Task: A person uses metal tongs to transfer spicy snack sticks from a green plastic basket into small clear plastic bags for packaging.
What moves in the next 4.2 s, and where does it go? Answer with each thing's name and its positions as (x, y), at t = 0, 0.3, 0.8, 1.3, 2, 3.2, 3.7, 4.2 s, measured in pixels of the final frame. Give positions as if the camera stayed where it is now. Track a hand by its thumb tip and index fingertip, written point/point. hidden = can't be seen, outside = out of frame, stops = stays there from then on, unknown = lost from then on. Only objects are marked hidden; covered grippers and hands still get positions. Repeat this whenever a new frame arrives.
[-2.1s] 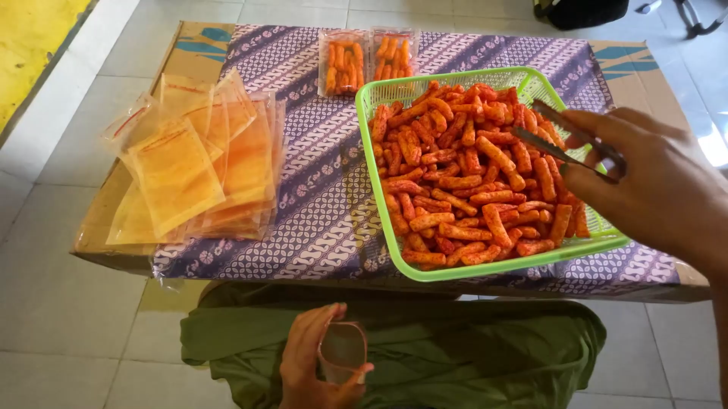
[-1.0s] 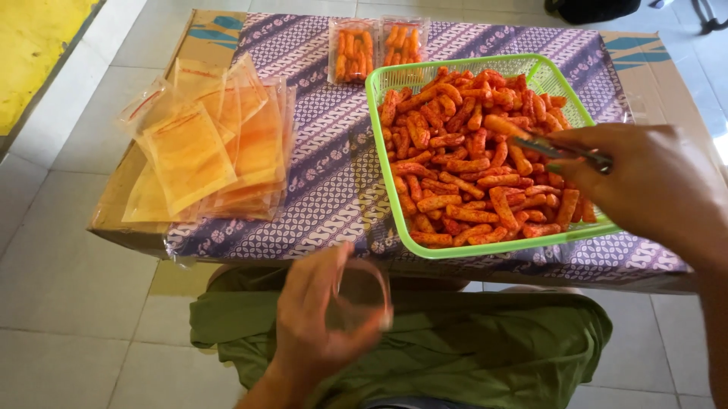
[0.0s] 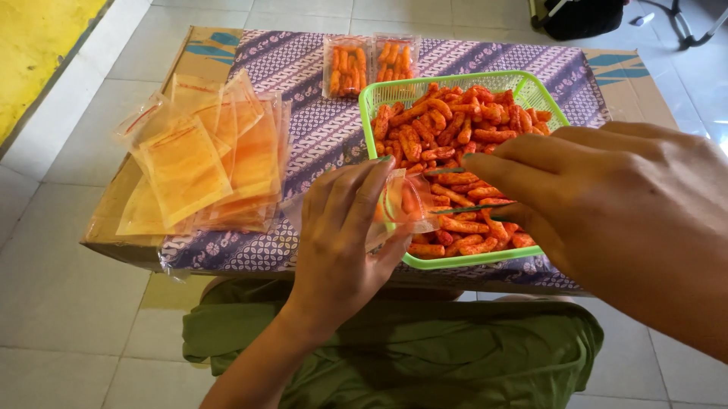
metal tongs: (483, 191) (492, 191) (556, 181) (557, 170) (387, 210) (402, 218) (404, 220) (401, 231)
small clear plastic bag: (381, 208) (374, 211) (355, 221) (357, 223) (357, 228) (352, 228) (357, 237) (369, 241)
spicy snack stick: (406, 205) (373, 214) (345, 231) (347, 233) hidden hidden hidden hidden
spicy snack stick: (484, 184) (484, 184) (484, 184) (492, 179) (351, 232) (339, 236) (346, 241) hidden
left hand: (411, 217)/(390, 165) (405, 225)/(380, 168) (381, 241)/(345, 187) (380, 241)/(349, 188) (384, 244)/(352, 186) (371, 245)/(343, 191) (381, 256)/(353, 198) (400, 266)/(369, 203)
right hand: (513, 200)/(469, 166) (501, 197)/(473, 166) (576, 168)/(541, 163) (562, 168)/(537, 158) (439, 185)/(442, 211) (469, 223)/(409, 201) (449, 213)/(422, 205) (439, 221)/(415, 220)

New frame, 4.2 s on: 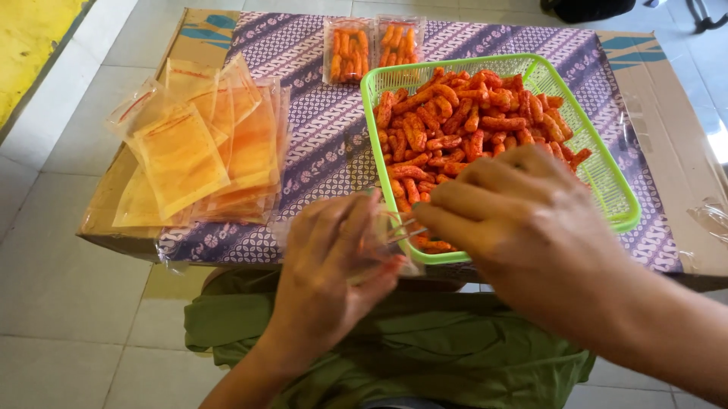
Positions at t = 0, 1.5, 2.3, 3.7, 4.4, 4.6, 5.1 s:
metal tongs: (407, 226) (401, 229) (466, 192) (517, 184) (498, 167) (454, 179) (432, 218)
small clear plastic bag: (373, 236) (366, 235) (344, 224) (340, 232) (368, 212) (367, 212) (367, 227)
spicy snack stick: hidden hidden hidden (468, 189) (422, 181) (385, 201) (370, 240)
left hand: (405, 262)/(373, 197) (400, 269)/(371, 191) (371, 246)/(328, 177) (363, 249)/(326, 187) (398, 224)/(353, 164) (400, 232)/(354, 165) (405, 254)/(375, 186)
right hand: (448, 217)/(422, 215) (444, 239)/(411, 223) (540, 195)/(493, 168) (553, 183)/(530, 166) (611, 162)/(553, 135) (589, 171)/(528, 147) (505, 213)/(455, 193)

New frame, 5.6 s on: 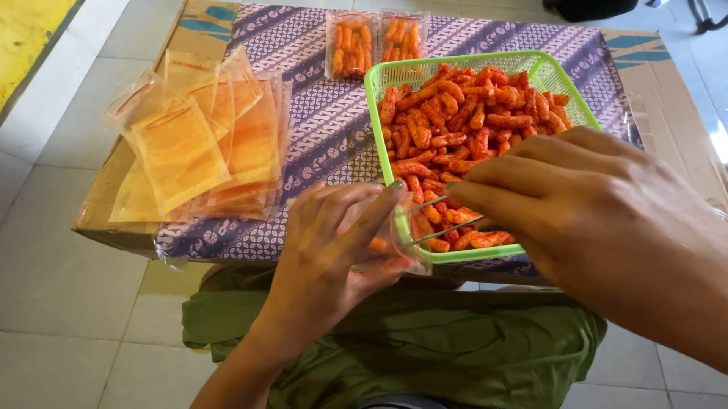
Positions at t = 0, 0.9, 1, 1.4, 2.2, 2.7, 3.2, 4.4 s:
metal tongs: (441, 217) (402, 204) (396, 201) (384, 194) (397, 192) (414, 213) (419, 216) (422, 183)
small clear plastic bag: (375, 229) (362, 222) (359, 221) (355, 206) (350, 209) (365, 221) (363, 222) (364, 189)
spicy snack stick: hidden hidden hidden hidden (295, 209) (307, 213) (306, 205) (316, 172)
spicy snack stick: hidden hidden hidden hidden (299, 224) (317, 233) (319, 233) (324, 186)
spicy snack stick: (377, 244) (347, 221) (344, 219) (332, 210) (329, 213) (346, 227) (341, 229) (340, 205)
left hand: (411, 261)/(398, 194) (382, 259)/(371, 180) (384, 253)/(371, 180) (372, 265)/(329, 163) (319, 240)/(275, 161) (311, 226)/(323, 225) (309, 219)/(318, 208) (332, 202)/(335, 174)
right hand: (492, 216)/(454, 193) (433, 209)/(409, 181) (449, 197)/(398, 177) (440, 197)/(403, 167) (466, 210)/(412, 168) (478, 228)/(434, 186) (473, 233)/(441, 192) (474, 201)/(450, 163)

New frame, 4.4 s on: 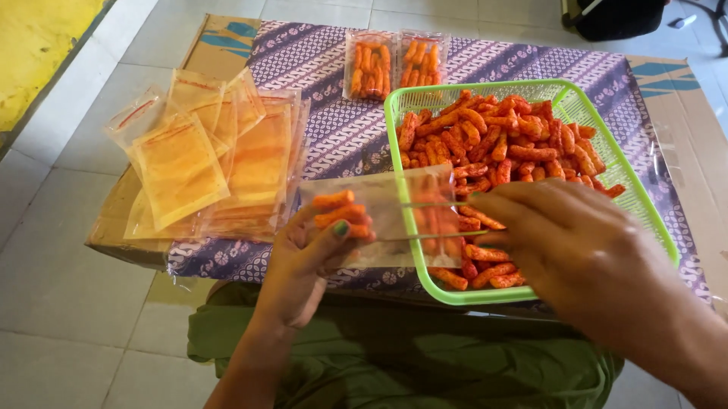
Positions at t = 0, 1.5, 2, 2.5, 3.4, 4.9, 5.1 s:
metal tongs: (444, 220) outside (697, 221) (648, 175) (651, 160) (579, 196) (561, 206)
small clear plastic bag: (381, 219) (343, 208) (346, 212) (345, 218) (388, 185) (392, 195) (398, 200)
spicy snack stick: (333, 200) (299, 204) (301, 205) (299, 208) (341, 169) (347, 187) (351, 187)
spicy snack stick: (340, 215) (310, 214) (312, 216) (309, 219) (346, 183) (353, 200) (356, 200)
spicy snack stick: (355, 232) (315, 228) (316, 230) (314, 234) (339, 199) (346, 217) (348, 217)
spicy snack stick: hidden hidden hidden hidden (547, 153) (477, 175) (464, 195)
left hand: (348, 232)/(352, 202) (302, 229)/(314, 202) (302, 227)/(318, 203) (298, 229)/(315, 206) (347, 208)/(307, 143) (357, 231)/(331, 169) (359, 235)/(333, 170)
right hand: (498, 242)/(474, 203) (727, 289)/outside unknown

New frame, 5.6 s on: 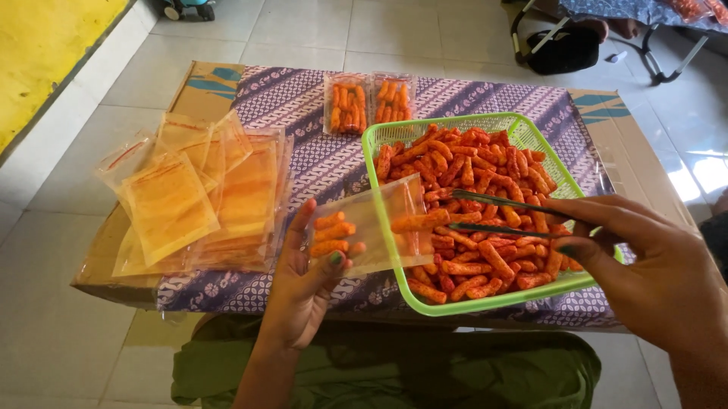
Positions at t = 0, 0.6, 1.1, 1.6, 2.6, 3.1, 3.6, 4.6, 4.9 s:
metal tongs: (523, 217) (509, 241) (489, 260) (477, 252) (441, 256) (442, 256) (513, 218) (578, 252) (550, 244)
small clear plastic bag: (370, 231) (374, 239) (371, 253) (374, 254) (396, 257) (395, 259) (341, 237) stops
spicy snack stick: (329, 220) (331, 225) (332, 223) (336, 223) (360, 229) (359, 234) (296, 223) stops
spicy snack stick: (334, 232) (336, 237) (334, 236) (338, 237) (361, 243) (358, 248) (302, 236) stops
spicy snack stick: (328, 248) (330, 252) (324, 249) (328, 250) (350, 255) (346, 261) (297, 250) stops
spicy snack stick: (420, 222) (419, 240) (403, 269) (394, 261) (361, 265) (342, 276) (300, 262) (307, 256) (307, 255)
left hand: (340, 261)/(312, 203) (342, 267)/(313, 206) (337, 255)/(306, 203) (340, 263)/(329, 211) (368, 274)/(353, 220) (364, 277)/(351, 225) (319, 261)/(275, 204) (304, 257)/(287, 208) (304, 256)/(288, 210)
right hand: (558, 242)/(550, 203) (547, 247)/(531, 228) (529, 262)/(508, 243) (519, 256)/(499, 232) (463, 267)/(456, 252) (468, 267)/(461, 252) (547, 229)/(541, 197) (627, 269)/(611, 229) (582, 254)/(566, 227)

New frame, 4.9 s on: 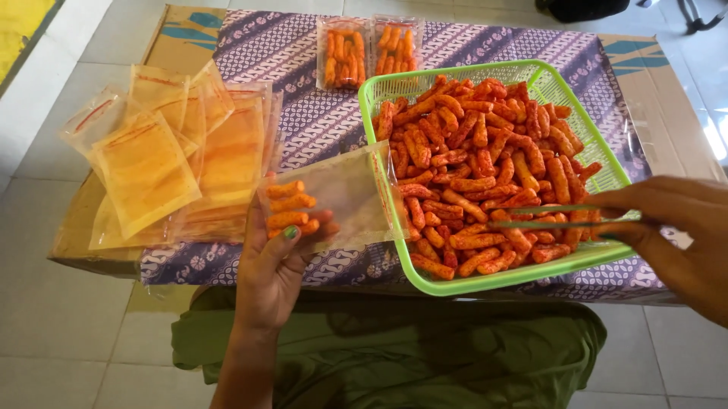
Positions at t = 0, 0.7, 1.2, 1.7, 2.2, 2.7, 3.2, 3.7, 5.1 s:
metal tongs: (569, 216) (484, 181) (460, 166) (454, 166) (506, 144) (518, 183) (484, 203) (480, 214) (461, 217)
small clear plastic bag: (333, 203) (333, 210) (343, 211) (358, 211) (363, 194) (350, 205) (339, 212) (347, 216) (365, 232)
spicy snack stick: (284, 189) (287, 192) (319, 199) (312, 198) (303, 197) (294, 196) (282, 198) (294, 200) (320, 205)
spicy snack stick: (292, 203) (291, 207) (320, 210) (327, 207) (334, 204) (300, 210) (291, 214) (299, 215) (322, 219)
spicy snack stick: (287, 219) (286, 225) (316, 224) (310, 225) (302, 226) (294, 228) (285, 232) (292, 232) (315, 234)
spicy snack stick: (296, 229) (291, 237) (321, 238) (331, 235) (332, 233) (293, 246) (285, 249) (288, 248) (312, 250)
spicy snack stick: (512, 231) (417, 186) (387, 175) (386, 169) (431, 141) (451, 192) (432, 216) (430, 229) (369, 229)
left hand: (293, 231)/(274, 179) (293, 243)/(267, 177) (306, 247)/(306, 196) (317, 248)/(324, 198) (317, 246)/(318, 198) (308, 247)/(267, 179) (301, 254)/(244, 182) (305, 254)/(266, 182) (323, 258)/(291, 184)
right hand: (605, 227)/(589, 196) (529, 200)/(523, 165) (500, 194)/(499, 153) (485, 197)/(487, 156) (538, 178)/(537, 141) (561, 208)/(546, 177) (536, 232)/(507, 216) (530, 224)/(503, 216) (492, 222)/(454, 185)

